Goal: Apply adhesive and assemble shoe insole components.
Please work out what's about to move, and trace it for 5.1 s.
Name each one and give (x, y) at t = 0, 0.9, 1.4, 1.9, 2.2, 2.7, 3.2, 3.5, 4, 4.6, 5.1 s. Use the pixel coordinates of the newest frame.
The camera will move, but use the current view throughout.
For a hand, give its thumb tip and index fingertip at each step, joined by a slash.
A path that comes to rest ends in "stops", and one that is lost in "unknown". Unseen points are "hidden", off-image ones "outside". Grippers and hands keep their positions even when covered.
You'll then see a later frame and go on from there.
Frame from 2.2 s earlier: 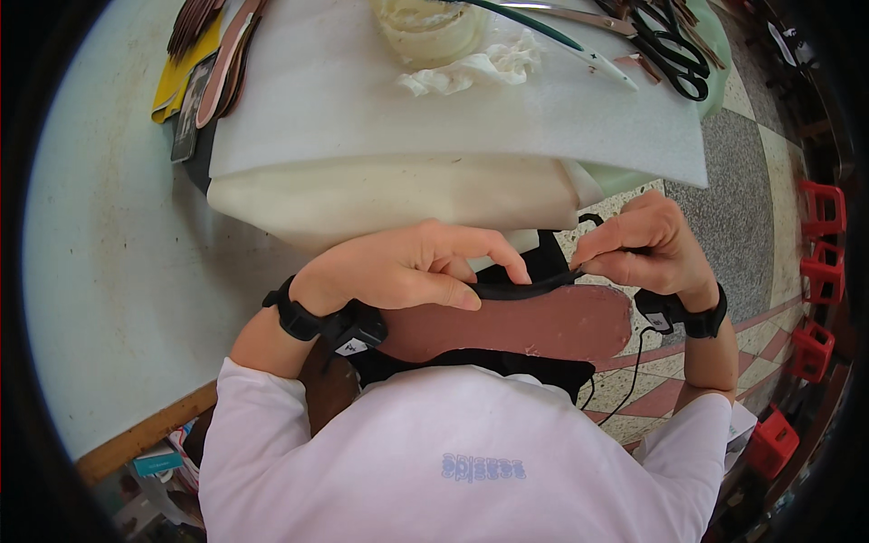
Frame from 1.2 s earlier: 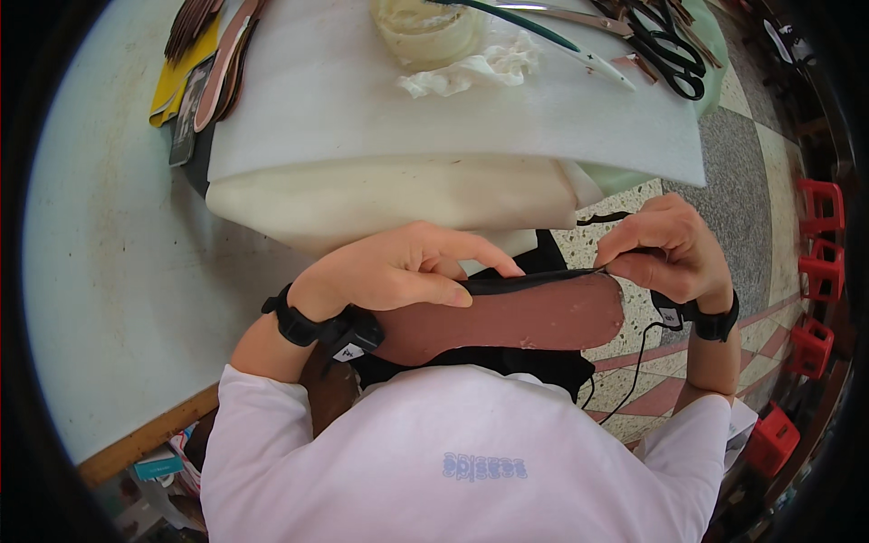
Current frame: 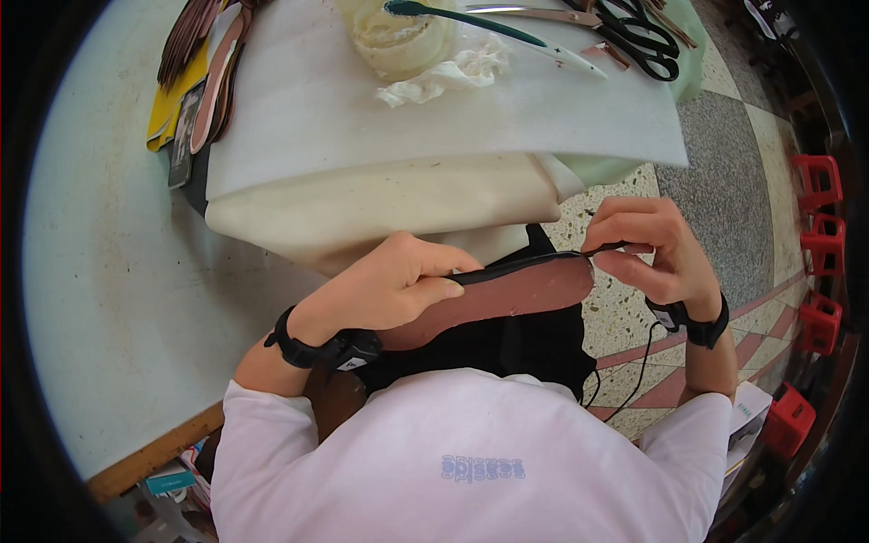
brown pointed insole: (468, 303) (461, 306) (432, 317) (396, 334) (381, 335) (371, 314) (366, 296) (359, 290) (366, 295) (375, 292) (385, 289)
black edging strip: (550, 257) (551, 250) (535, 272) (506, 286) (490, 293) (483, 264) (486, 236) (479, 226) (484, 213) (482, 206) (481, 199)
left hand: (453, 293)/(473, 273) (434, 299)/(457, 286) (400, 308)/(425, 290) (362, 323)/(384, 302) (344, 323)/(366, 302) (328, 305)/(355, 288) (317, 293)/(347, 273) (308, 289)/(338, 268) (331, 288)/(355, 267) (352, 288)/(371, 263) (360, 284)/(380, 261)
right hand: (607, 260)/(599, 251) (601, 263)/(597, 252) (570, 291)/(572, 279) (555, 287)/(548, 282) (537, 302)/(527, 300) (543, 285)/(521, 283) (551, 278)/(515, 254) (534, 265)/(509, 252) (525, 238)/(523, 229) (520, 232)/(521, 216) (525, 236)/(521, 216)

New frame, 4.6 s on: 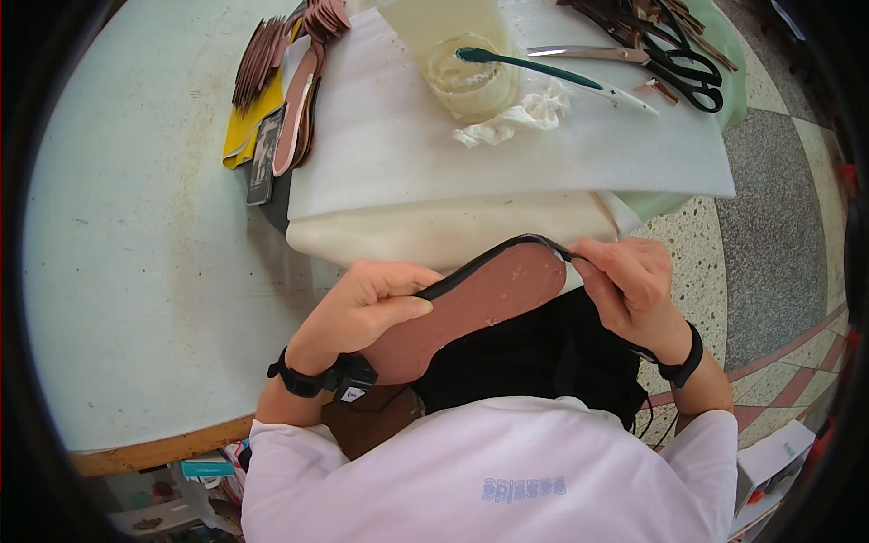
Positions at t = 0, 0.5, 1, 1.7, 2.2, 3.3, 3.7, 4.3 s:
brown pointed insole: (445, 315) (454, 313) (463, 305) (478, 271) (478, 258) (487, 246) (490, 240) (494, 238)
black edging strip: (546, 240) (545, 234) (549, 216) (524, 151) (512, 118) (507, 90) (509, 81) (514, 72)
left hand: (425, 310)/(444, 288) (432, 307)/(452, 287) (441, 300)/(463, 278) (447, 273)/(465, 248) (455, 252)/(473, 222) (462, 226)/(478, 200) (466, 219)/(482, 196) (471, 224)/(481, 190)
right hand: (579, 265)/(579, 250) (584, 269)/(580, 250) (585, 265)/(581, 243) (568, 248)/(560, 218) (558, 248)/(539, 209) (553, 264)/(528, 214) (549, 272)/(526, 222) (551, 296)/(525, 244)

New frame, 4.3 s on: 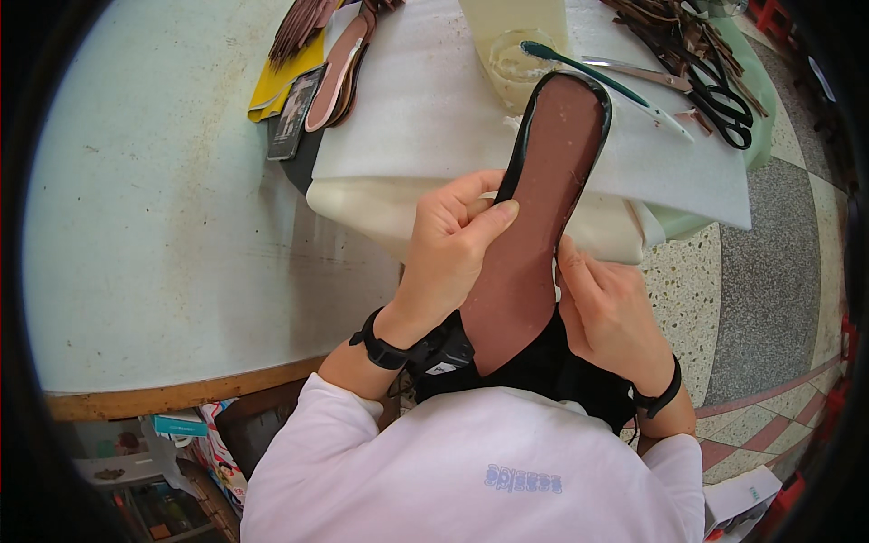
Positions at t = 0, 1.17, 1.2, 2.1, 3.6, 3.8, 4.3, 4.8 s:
brown pointed insole: (532, 227) (535, 206) (536, 206) (519, 203) (554, 219) (557, 222) (570, 227) (586, 242)
black edging strip: (577, 75) (563, 43) (564, 43) (514, 39) (578, 77) (586, 82) (592, 89) (622, 128)
left hand: (513, 209)/(526, 178) (505, 195)/(519, 164) (505, 195)/(518, 165) (495, 197)/(500, 163) (517, 225)/(527, 194) (525, 226)/(536, 190) (543, 233)/(554, 199) (555, 250)/(568, 222)
right hand: (573, 293)/(558, 238) (564, 267)/(548, 236) (564, 268)/(548, 235) (574, 263)/(564, 249) (569, 258)/(571, 259) (569, 249)/(574, 255) (584, 224)/(594, 247) (614, 206)/(623, 247)

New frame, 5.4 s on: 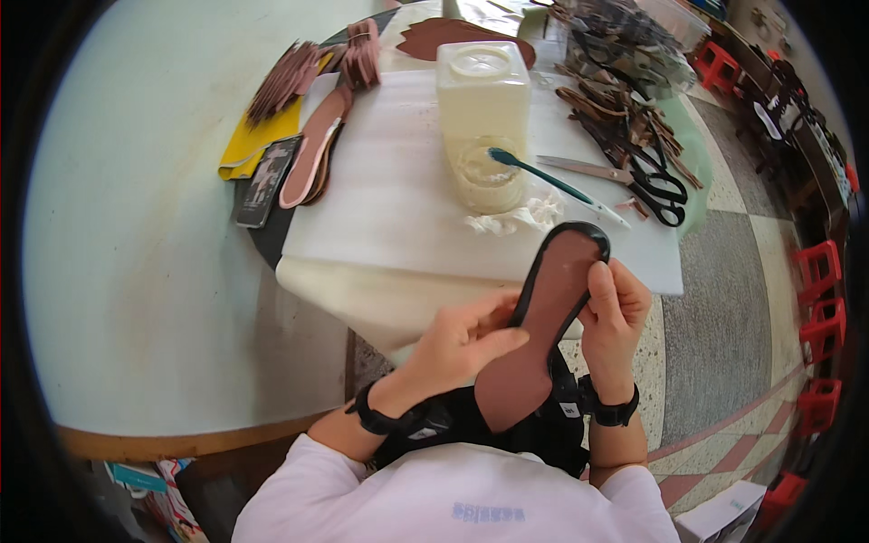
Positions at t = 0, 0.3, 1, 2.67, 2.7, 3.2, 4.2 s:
brown pointed insole: (543, 326) (518, 333) (511, 346) (469, 325) (467, 323) (456, 322) (463, 368)
black edging strip: (582, 227) (569, 236) (554, 252) (496, 229) (492, 225) (454, 205) (372, 260)
left hand: (518, 327)/(527, 291) (533, 228)/(542, 220) (532, 261)/(530, 266) (490, 225)/(468, 244) (484, 220)/(464, 241) (438, 197)/(429, 226) (471, 340)/(467, 344)
right hand: (592, 266)/(596, 306) (567, 267)/(570, 305) (561, 268)/(567, 290) (499, 289)/(491, 290) (494, 299)/(488, 300) (485, 344)/(490, 348) (559, 361)/(554, 348)

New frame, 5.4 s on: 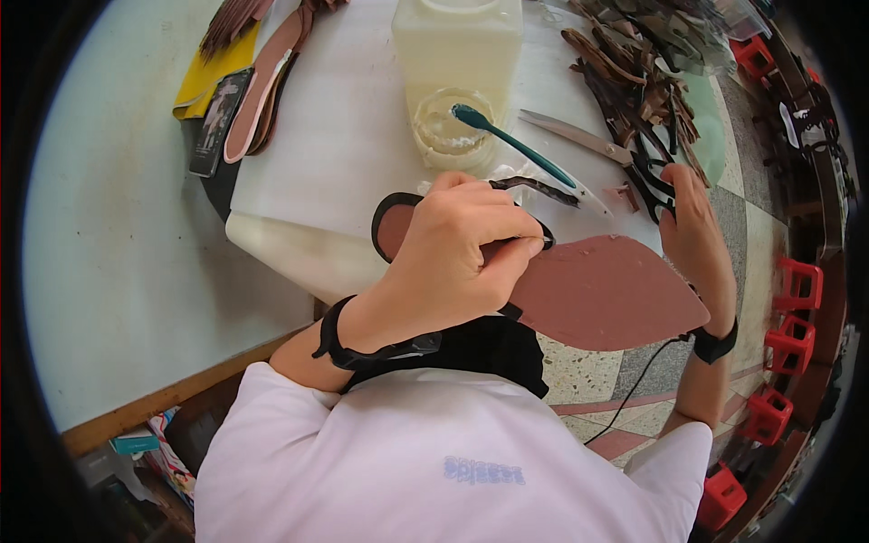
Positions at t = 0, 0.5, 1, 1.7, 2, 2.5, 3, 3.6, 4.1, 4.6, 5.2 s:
brown pointed insole: (536, 281) (592, 263) (524, 80) (623, 199) (613, 305) (601, 311) (584, 208) (628, 233) (624, 303) (600, 255) (580, 199)
black edging strip: (380, 213) (515, 293) (454, 241) (520, 287) (529, 318) (494, 303) (485, 287) (518, 316) (462, 231) (547, 305) (543, 288)
black-handled scissors: (629, 159) (650, 169) (674, 269) (618, 317) (603, 231) (576, 245) (601, 330) (637, 271) (631, 152) stops
short black strip offcut: hidden hidden hidden hidden hidden hidden hidden hidden (601, 207) (714, 126) hidden
left hand: (521, 243)/(526, 245) (548, 201)/(553, 203) (486, 139)/(512, 126) (576, 208)/(583, 171) (590, 254)/(611, 216) (551, 274)/(587, 253) (535, 240)/(549, 215) (572, 251)/(575, 245) (577, 264)/(597, 254) (535, 235)/(555, 204) (516, 216)/(525, 201)
right hand: (676, 209)/(667, 176) (696, 225)/(683, 188) (743, 358)/(655, 315) (687, 377)/(601, 362) (677, 384)/(602, 363) (650, 372)/(592, 343) (676, 407)/(579, 382) (639, 350)/(627, 317) (666, 215)/(660, 171) (686, 109)/(687, 71) (581, 242)/(566, 224)

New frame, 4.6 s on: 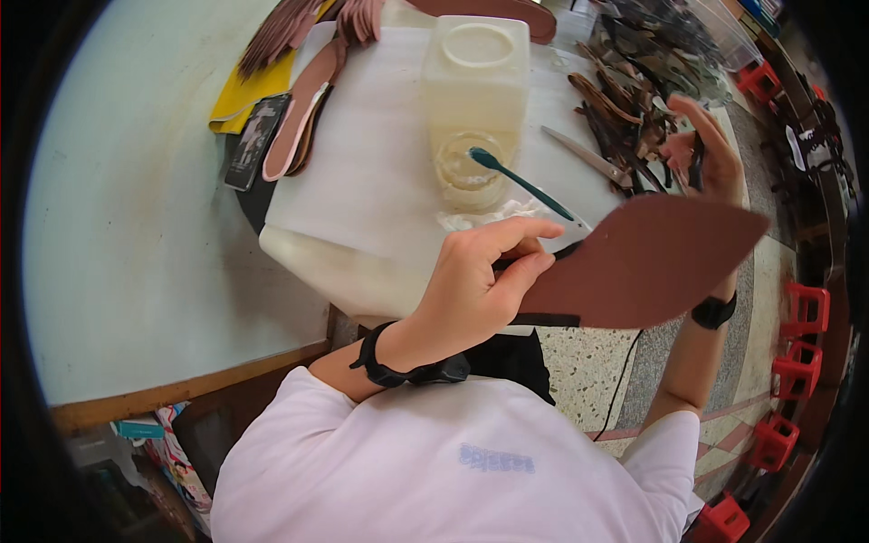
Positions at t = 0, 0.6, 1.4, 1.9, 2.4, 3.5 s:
brown pointed insole: (591, 278) (575, 230) (535, 232) (481, 190) (305, 100) (299, 109)
black edging strip: (543, 320) (541, 306) (497, 320) (452, 293) (302, 209) (276, 192)
left hand: (534, 261)/(552, 235) (519, 244)/(527, 233) (488, 257)/(487, 263) (434, 274)/(431, 268) (294, 168)/(312, 168) (299, 205)/(260, 170)
right hand: (671, 147)/(673, 111) (574, 267)/(562, 252) (539, 277)/(528, 272) (485, 243)/(478, 243) (441, 255)/(442, 254) (558, 275)/(547, 267)

